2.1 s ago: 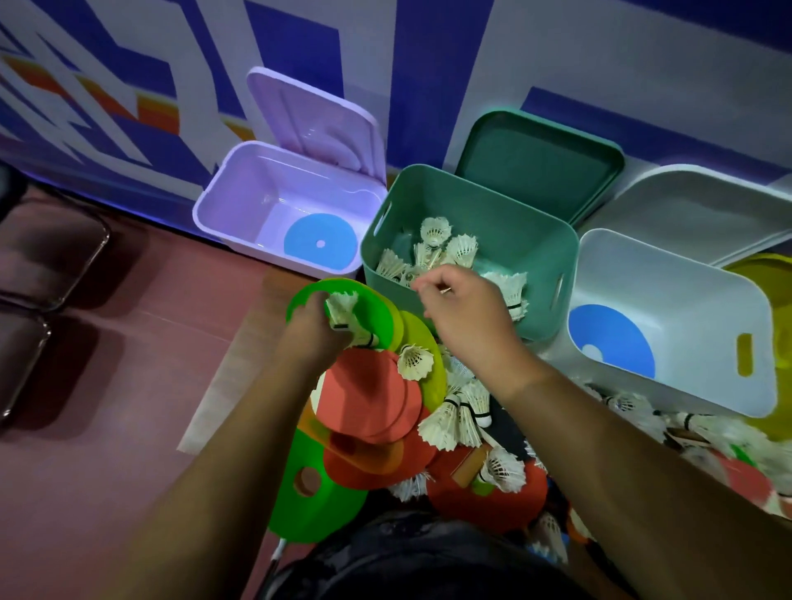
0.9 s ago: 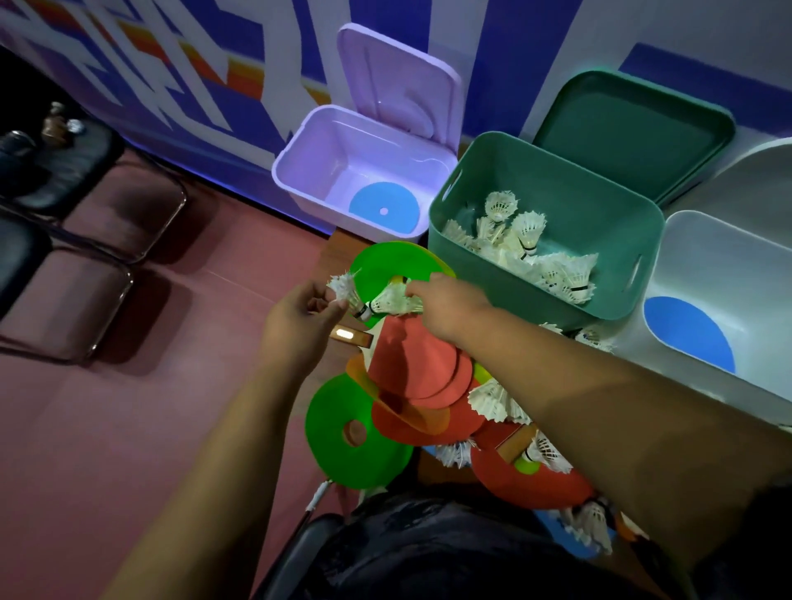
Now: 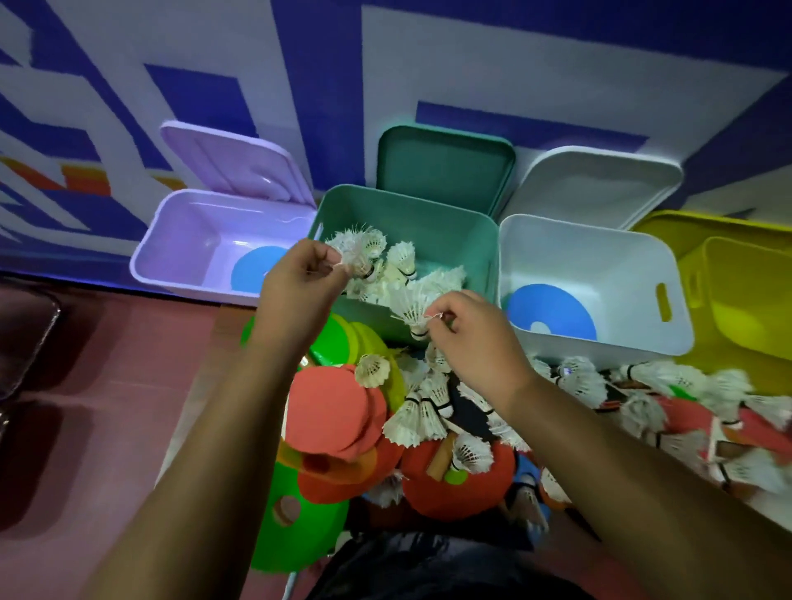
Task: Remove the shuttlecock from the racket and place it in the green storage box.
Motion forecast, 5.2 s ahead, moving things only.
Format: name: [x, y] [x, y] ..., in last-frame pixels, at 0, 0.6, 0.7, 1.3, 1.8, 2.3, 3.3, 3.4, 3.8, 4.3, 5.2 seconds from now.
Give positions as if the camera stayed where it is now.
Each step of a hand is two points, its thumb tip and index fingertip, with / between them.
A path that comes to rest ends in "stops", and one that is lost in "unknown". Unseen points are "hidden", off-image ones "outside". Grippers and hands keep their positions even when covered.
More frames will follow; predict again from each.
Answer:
white feather shuttlecock: [348, 250] [428, 261] stops
white feather shuttlecock: [415, 307] [490, 300] [484, 290] [445, 288] [445, 288] [445, 288] hidden hidden hidden hidden hidden
white feather shuttlecock: [372, 370] [372, 370] [372, 370] [372, 370] [363, 372] [367, 358] [440, 292] [442, 272] [392, 254] hidden hidden
left hand: [351, 267]/[339, 269] [411, 279]/[403, 265] [392, 282]/[385, 268] [285, 324]/[283, 318] [265, 401]/[262, 394] [270, 387]/[268, 383] [345, 274]/[357, 264] [344, 283]/[352, 281] [325, 311]/[326, 314] [337, 320]/[337, 325] [421, 433]/[386, 407]
right hand: [436, 320]/[427, 316] [517, 312]/[509, 309] [511, 301]/[503, 298] [391, 320]/[381, 325] [379, 382]/[372, 384] [393, 370]/[378, 355] [480, 309]/[459, 287] [485, 294]/[466, 269] [426, 272]/[412, 247] [423, 301]/[399, 298] [456, 435]/[447, 424]

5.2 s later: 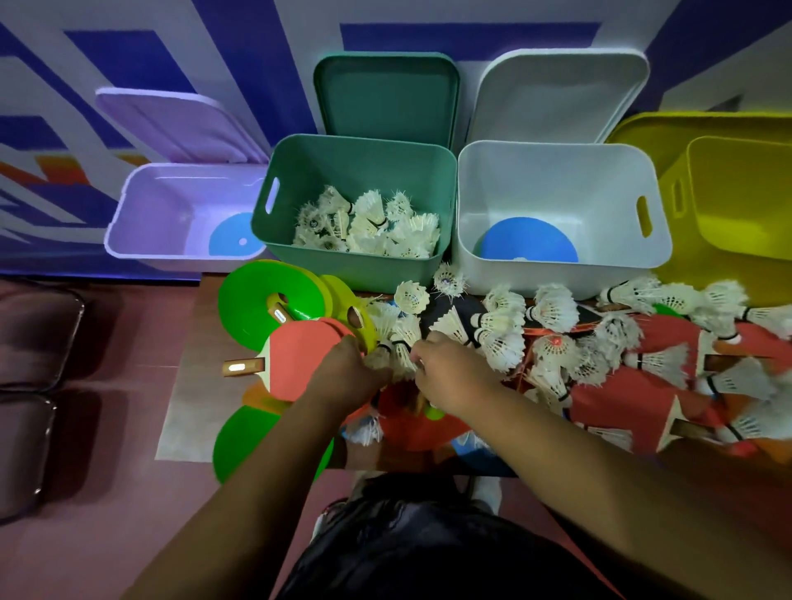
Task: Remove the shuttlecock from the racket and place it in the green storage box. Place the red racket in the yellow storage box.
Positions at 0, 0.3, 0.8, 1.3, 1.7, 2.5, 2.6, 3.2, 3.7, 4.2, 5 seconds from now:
white feather shuttlecock: [379, 359] [351, 355] [340, 326] [331, 216] [327, 201] stops
white feather shuttlecock: [405, 359] [399, 364] [400, 326] [420, 246] [402, 185] hidden hidden hidden hidden hidden hidden
red table tennis racket: [298, 359] [298, 359] [298, 359] [298, 359] [298, 359] [298, 359] [298, 359] [298, 359] [303, 360] [308, 359] [259, 305]
red table tennis racket: [342, 329] [342, 329] [342, 329] [342, 329] [342, 329] [342, 329] [342, 329] [342, 329] [338, 371] [347, 370] [334, 338]
left hand: [389, 370]/[358, 350] [365, 366]/[331, 356] [355, 335]/[322, 327] [311, 183]/[288, 212] [303, 260]/[297, 255] [351, 305]/[353, 311] [351, 310]/[352, 320] [258, 366]/[261, 373] [250, 364]/[246, 345] [244, 373]/[255, 352] [225, 368]/[214, 360]
right hand: [424, 369]/[417, 361] [406, 394]/[401, 384] [422, 339]/[412, 326] [446, 257]/[430, 247] [426, 201]/[414, 177] [415, 273]/[395, 273] [415, 288]/[395, 291] [370, 339]/[353, 351] [331, 339]/[333, 330] [342, 336]/[344, 327] [342, 301]/[349, 311]

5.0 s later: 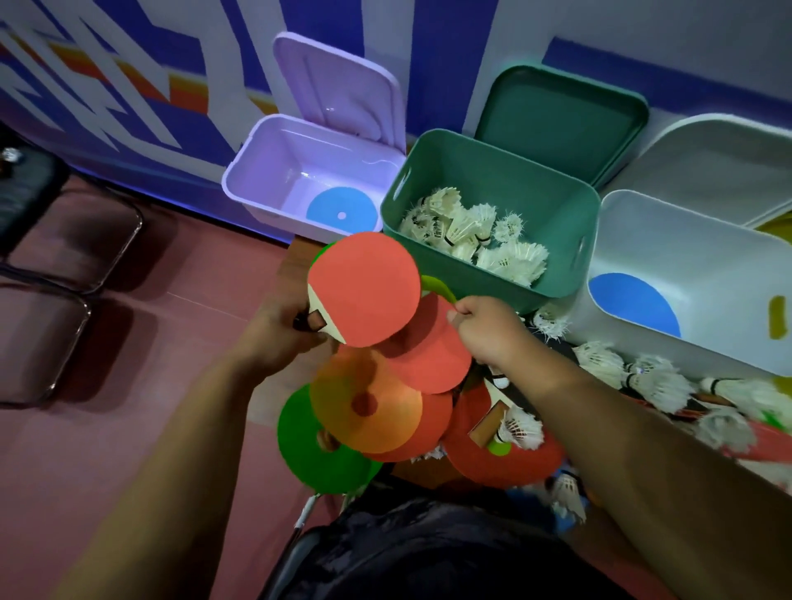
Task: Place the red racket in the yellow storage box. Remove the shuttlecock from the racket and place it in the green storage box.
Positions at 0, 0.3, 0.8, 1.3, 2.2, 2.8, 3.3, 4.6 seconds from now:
red table tennis racket: [363, 289] [436, 305] [776, 351] outside outside outside stops
red table tennis racket: [428, 345] [502, 358] outside outside outside outside outside outside
white feather shuttlecock: [754, 474] [754, 474] [754, 474] [754, 474] [754, 474] [754, 474] [754, 474] [755, 455]
left hand: [316, 342]/[310, 332] [406, 372]/[388, 366] [723, 444]/[718, 431] outside outside outside outside [710, 398]/[704, 407]
right hand: [451, 312]/[451, 323] [548, 329]/[540, 337] outside outside outside outside outside outside

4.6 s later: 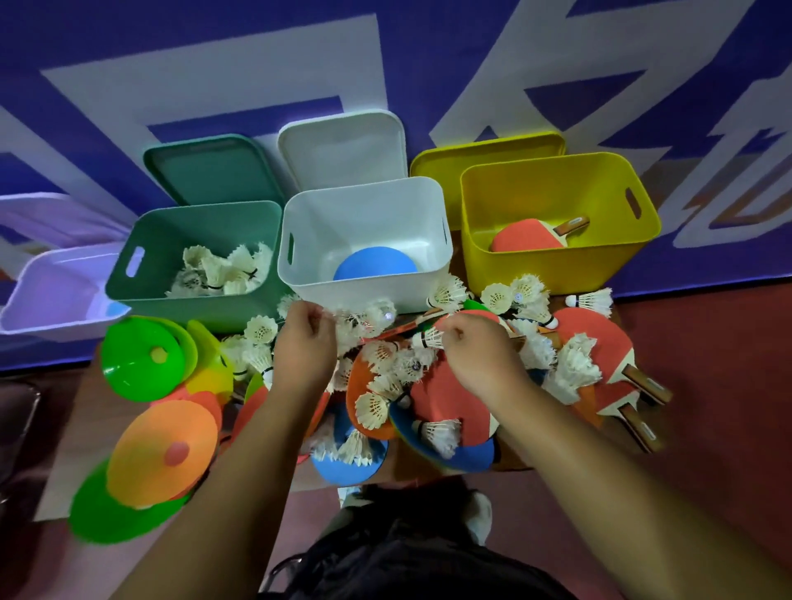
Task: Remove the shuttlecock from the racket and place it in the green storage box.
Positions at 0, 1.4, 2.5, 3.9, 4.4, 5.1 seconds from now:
white feather shuttlecock: [288, 405] [288, 405] [277, 401] [149, 281] stops
white feather shuttlecock: hidden [287, 354] [313, 366] [157, 235] [161, 288] hidden
left hand: [325, 312]/[327, 321] [159, 323]/[166, 324] [265, 428]/[254, 406] [75, 277]/[83, 269] [131, 342]/[140, 342] [245, 365]/[251, 347]
right hand: [452, 332]/[440, 333] [248, 278]/[234, 278] [341, 374]/[327, 358] [172, 238]/[174, 244] [193, 280]/[183, 282] [282, 325]/[271, 328]

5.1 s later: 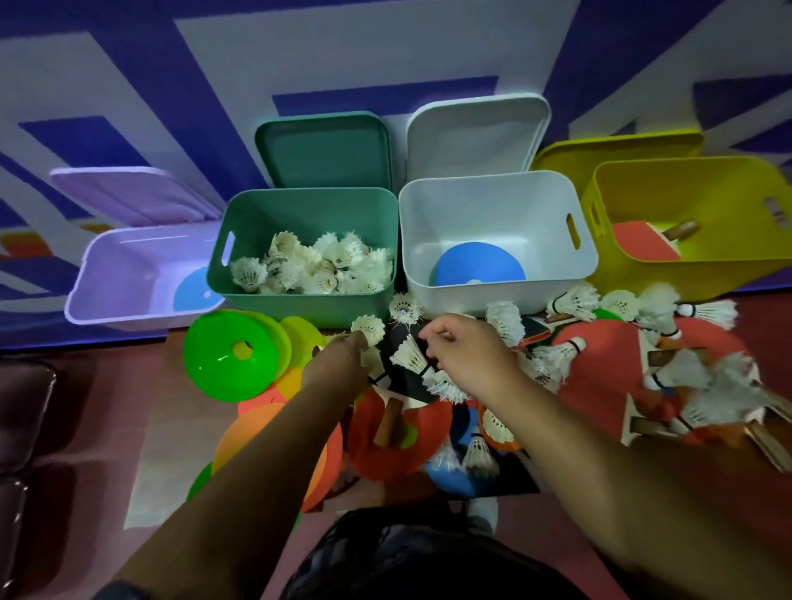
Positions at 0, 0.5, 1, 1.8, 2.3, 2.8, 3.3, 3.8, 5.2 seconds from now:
white feather shuttlecock: [372, 364] [374, 363] [339, 340] hidden hidden hidden hidden hidden hidden
white feather shuttlecock: hidden [403, 358] [376, 327] [420, 265] [384, 187] [370, 240] stops
white feather shuttlecock: [368, 329] [368, 329] [368, 329] [368, 329] [368, 329] [368, 329] [368, 329] [351, 326] [360, 274]
white feather shuttlecock: [411, 356] [411, 356] [411, 356] [411, 356] [411, 356] [411, 356] [411, 356] [407, 357] [408, 249]
left hand: [360, 370]/[362, 350] [366, 364]/[363, 359] [335, 343]/[329, 339] [311, 254]/[309, 249] [269, 293]/[270, 285] [281, 328]/[287, 320] [363, 361]/[361, 337] [357, 352]/[355, 344] [324, 271]/[327, 261]
right hand: [432, 334]/[419, 337] [418, 355]/[405, 345] [366, 349]/[380, 327] [391, 268]/[414, 277] [349, 199]/[361, 193] [372, 245]/[358, 246] [404, 327]/[395, 332] [422, 351]/[408, 341] [416, 240]/[416, 243]

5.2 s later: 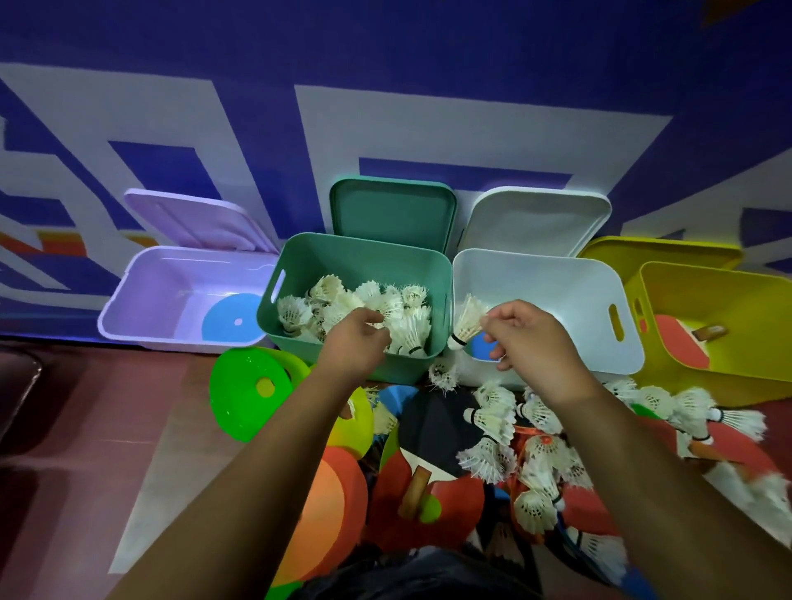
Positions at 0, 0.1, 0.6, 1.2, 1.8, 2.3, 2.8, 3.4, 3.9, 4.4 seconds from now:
white feather shuttlecock: [467, 320] [466, 312] [375, 285] hidden hidden hidden hidden hidden hidden hidden
white feather shuttlecock: [382, 418] [382, 418] [382, 418] [382, 418] [382, 418] [382, 418] [382, 418] hidden hidden [401, 393]
left hand: [383, 331]/[384, 319] [367, 336]/[372, 326] [298, 330]/[297, 326] [315, 352]/[325, 347] [402, 430]/[394, 416] [395, 410]/[397, 421] [389, 430]/[388, 414] [407, 399]/[392, 397] [388, 409]/[383, 415] [395, 405]/[396, 419]
right hand: [487, 320]/[485, 322] [485, 315]/[483, 316] [385, 290]/[384, 290] [390, 332]/[380, 336] [462, 412]/[449, 415] [478, 440]/[464, 444] [440, 411]/[431, 401] [445, 398]/[440, 375] [459, 405]/[450, 377] [472, 403]/[457, 389]

